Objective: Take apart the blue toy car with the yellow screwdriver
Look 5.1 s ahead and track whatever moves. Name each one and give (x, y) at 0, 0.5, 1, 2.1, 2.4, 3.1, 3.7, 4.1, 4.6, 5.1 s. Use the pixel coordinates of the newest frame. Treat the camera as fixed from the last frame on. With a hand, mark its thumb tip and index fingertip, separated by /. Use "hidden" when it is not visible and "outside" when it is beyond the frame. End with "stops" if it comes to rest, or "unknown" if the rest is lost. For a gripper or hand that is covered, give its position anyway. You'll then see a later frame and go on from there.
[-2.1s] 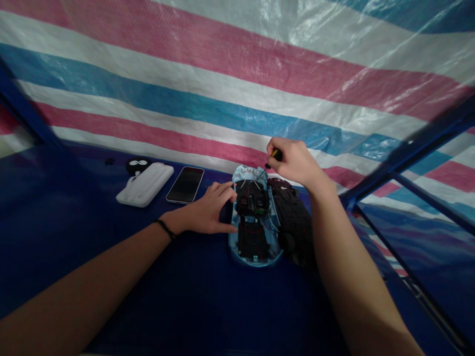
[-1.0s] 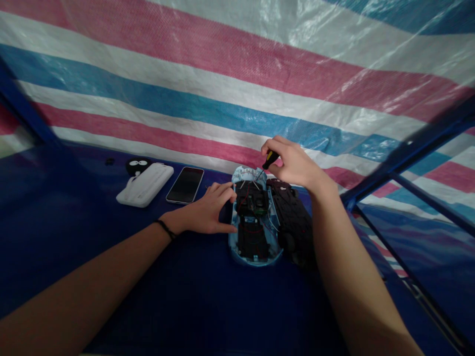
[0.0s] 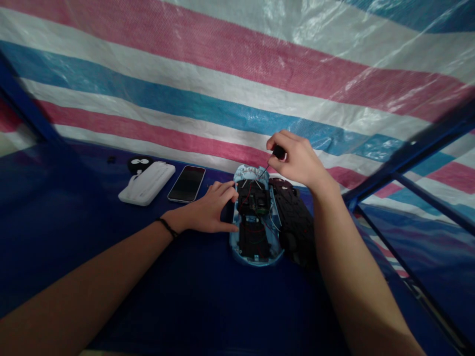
yellow and black screwdriver: (274, 156) (272, 158) (290, 137) hidden hidden hidden (272, 156) (273, 158) (275, 156) (276, 151)
left hand: (240, 232)/(233, 207) (239, 232)/(233, 207) (239, 233)/(234, 206) (238, 232)/(232, 206) (237, 232)/(232, 206) (237, 232)/(232, 207) (237, 231)/(232, 206) (237, 231)/(232, 207) (236, 232)/(231, 207) (238, 221)/(238, 194)
right hand: (273, 159)/(267, 153) (269, 161)/(268, 158) (281, 147)/(268, 146) (257, 175)/(255, 177) (258, 177)/(254, 176) (262, 177)/(256, 180) (266, 147)/(271, 143) (266, 148)/(272, 142) (267, 147)/(275, 142) (274, 132)/(284, 127)

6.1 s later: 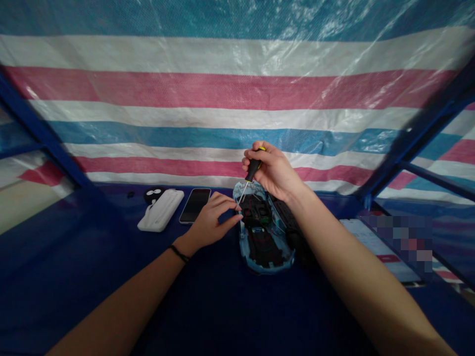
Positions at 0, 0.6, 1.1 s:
yellow and black screwdriver: (252, 171) (230, 190) (266, 165)
left hand: (242, 215)/(240, 213) (219, 212)/(222, 215) (236, 237)/(237, 237)
right hand: (247, 154)/(256, 148) (223, 193)/(224, 181) (260, 150)/(272, 137)

